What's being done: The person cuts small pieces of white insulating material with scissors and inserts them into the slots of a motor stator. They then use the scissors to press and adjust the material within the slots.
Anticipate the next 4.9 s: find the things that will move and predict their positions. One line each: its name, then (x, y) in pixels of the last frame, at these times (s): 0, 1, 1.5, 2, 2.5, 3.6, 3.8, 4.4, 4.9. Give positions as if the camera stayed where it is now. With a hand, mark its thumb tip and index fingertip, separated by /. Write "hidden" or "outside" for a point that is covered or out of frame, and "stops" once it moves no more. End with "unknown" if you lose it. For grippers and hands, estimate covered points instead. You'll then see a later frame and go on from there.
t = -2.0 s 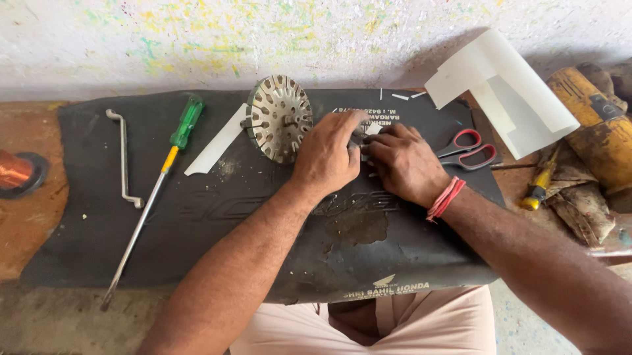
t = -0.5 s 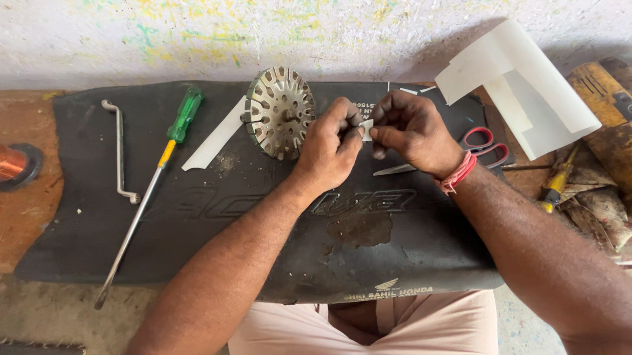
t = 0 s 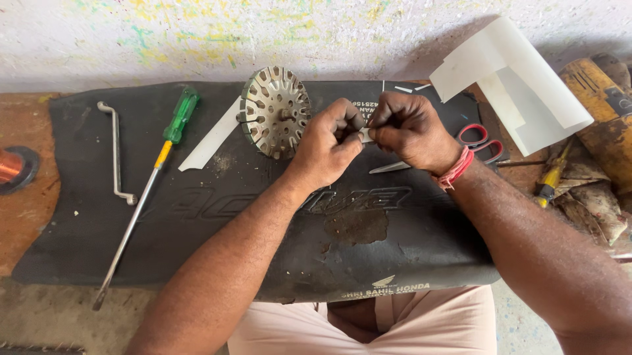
round slotted metal motor stator: (275, 112) (275, 112) (275, 112) (275, 112) (280, 112) (299, 137) stops
small white insulation piece: (365, 134) (360, 134) (357, 132) (370, 120) (370, 122) (315, 118) (310, 129) stops
left hand: (359, 139)/(357, 130) (358, 133)/(346, 135) (358, 131)/(344, 134) (365, 133)/(363, 123) (247, 61)/(265, 58) (308, 95)/(316, 88) (310, 88)/(316, 87) (310, 90)/(312, 90) (310, 94)/(313, 91)
right hand: (372, 134)/(379, 131) (364, 149)/(364, 128) (362, 146)/(361, 132) (373, 129)/(376, 118) (375, 132)/(378, 122) (319, 127)/(324, 117) (314, 138)/(319, 128) (313, 135)/(317, 131) (311, 148)/(316, 139)

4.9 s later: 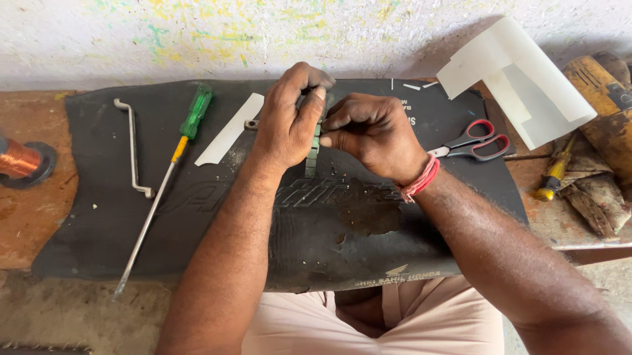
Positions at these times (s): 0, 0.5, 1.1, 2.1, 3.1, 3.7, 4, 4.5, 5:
round slotted metal motor stator: (314, 133) (314, 133) (312, 132) (313, 133) (323, 121) (321, 117) stops
left hand: (322, 89)/(324, 88) (323, 88)/(325, 87) (318, 85)/(321, 86) (321, 88)/(326, 88) (331, 109)/(315, 98) (322, 97)/(313, 101) (324, 100)/(313, 102) (325, 104)/(314, 104) (321, 97)/(308, 98)
right hand: (322, 143)/(328, 133) (323, 140)/(339, 129) (328, 139)/(334, 129) (321, 134)/(328, 129) (322, 148)/(337, 63) (334, 118)/(341, 85) (333, 111)/(337, 97) (329, 110)/(336, 103) (334, 117)/(335, 104)

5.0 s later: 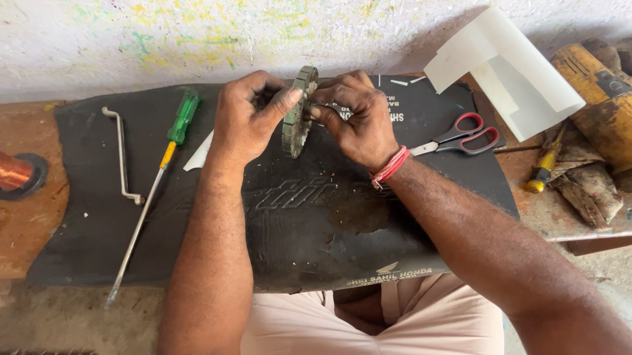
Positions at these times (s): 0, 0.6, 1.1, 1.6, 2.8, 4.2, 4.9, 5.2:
round slotted metal motor stator: (298, 112) (296, 110) (275, 106) (278, 100) stops
red and black handled scissors: (443, 144) (443, 144) (443, 144) (443, 144) (441, 157) (403, 140) (379, 136) (381, 135)
small white insulation piece: hidden hidden (370, 118) (359, 111) (365, 133) (366, 62) (373, 86) (375, 87)
left hand: (299, 94)/(287, 95) (291, 86)/(285, 92) (247, 73)/(250, 71) (285, 93)/(277, 83) (366, 136)/(362, 130) (360, 61)/(360, 54) (365, 82)/(369, 80) (367, 81)/(370, 83)
right hand: (314, 113)/(313, 101) (319, 128)/(311, 101) (371, 127)/(374, 107) (360, 112)/(360, 105) (470, 130)/(451, 117) (443, 156)/(413, 141) (413, 180)/(404, 148) (412, 179)/(404, 147)

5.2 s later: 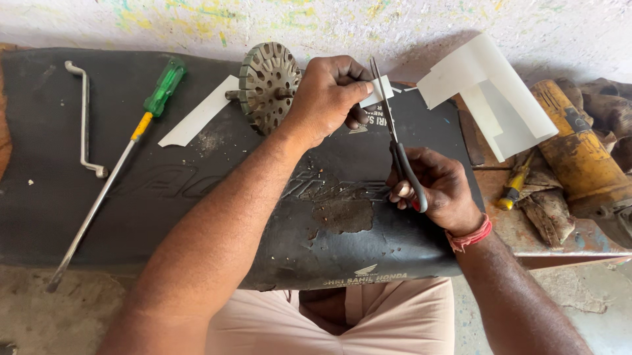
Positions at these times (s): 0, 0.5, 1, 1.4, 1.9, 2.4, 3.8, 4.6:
red and black handled scissors: (394, 140) (395, 141) (395, 141) (396, 141) (394, 143) (394, 145) (391, 115) (397, 122)
small white insulation piece: (375, 92) (376, 92) (377, 92) (377, 93) (374, 96) (369, 101) (366, 170) (368, 166)
left hand: (369, 84)/(372, 87) (370, 85)/(371, 87) (369, 86)/(372, 86) (370, 86)/(373, 88) (369, 91)/(369, 92) (366, 94)/(367, 95) (361, 161)/(362, 153) (365, 158)/(374, 128)
right hand: (400, 188)/(394, 155) (399, 190)/(393, 157) (401, 188)/(395, 158) (401, 189)/(396, 162) (398, 192)/(397, 166) (399, 191)/(400, 170) (400, 140)/(385, 129) (374, 169)/(378, 160)

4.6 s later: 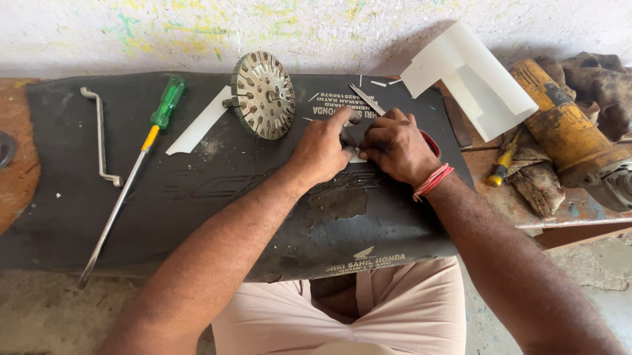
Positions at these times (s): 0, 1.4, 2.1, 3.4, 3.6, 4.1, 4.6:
red and black handled scissors: (378, 109) (378, 109) (376, 114) (488, 173) stops
left hand: (353, 148)/(357, 119) (340, 155)/(351, 144) (351, 159)/(352, 144) (353, 175)/(359, 118) (351, 179)/(356, 114) (350, 175)/(359, 113) (351, 172)/(356, 111)
right hand: (363, 158)/(366, 148) (382, 163)/(363, 155) (379, 114)/(374, 101) (365, 152)/(378, 144) (371, 151)/(381, 142) (363, 147)/(365, 135) (365, 144)/(369, 138)

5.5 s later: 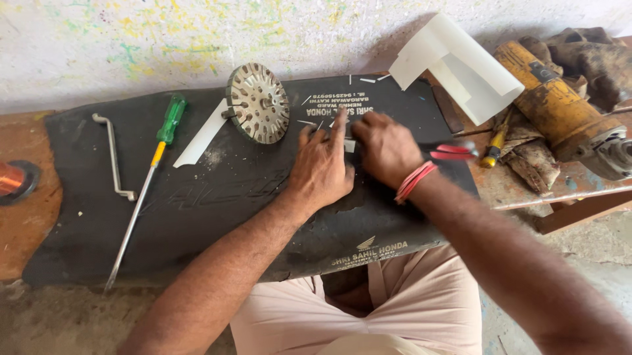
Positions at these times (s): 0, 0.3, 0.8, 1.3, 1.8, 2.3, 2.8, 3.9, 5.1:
small white insulation piece: (350, 145) (348, 146) (344, 145) (347, 144) (345, 146) (341, 146) (345, 145) (345, 160) (343, 158)
left hand: (348, 169)/(336, 106) (341, 156)/(332, 97) (329, 158)/(347, 101) (327, 157)/(344, 103) (329, 157)/(342, 99) (331, 155)/(343, 100) (328, 155)/(343, 102) (255, 76)/(247, 82) (231, 84)/(222, 93)
right hand: (364, 144)/(361, 137) (367, 157)/(357, 146) (363, 160)/(352, 146) (367, 170)/(357, 159) (370, 159)/(350, 144) (361, 161)/(349, 144) (365, 168)/(354, 156) (356, 159)/(356, 157) (353, 157)/(353, 155)

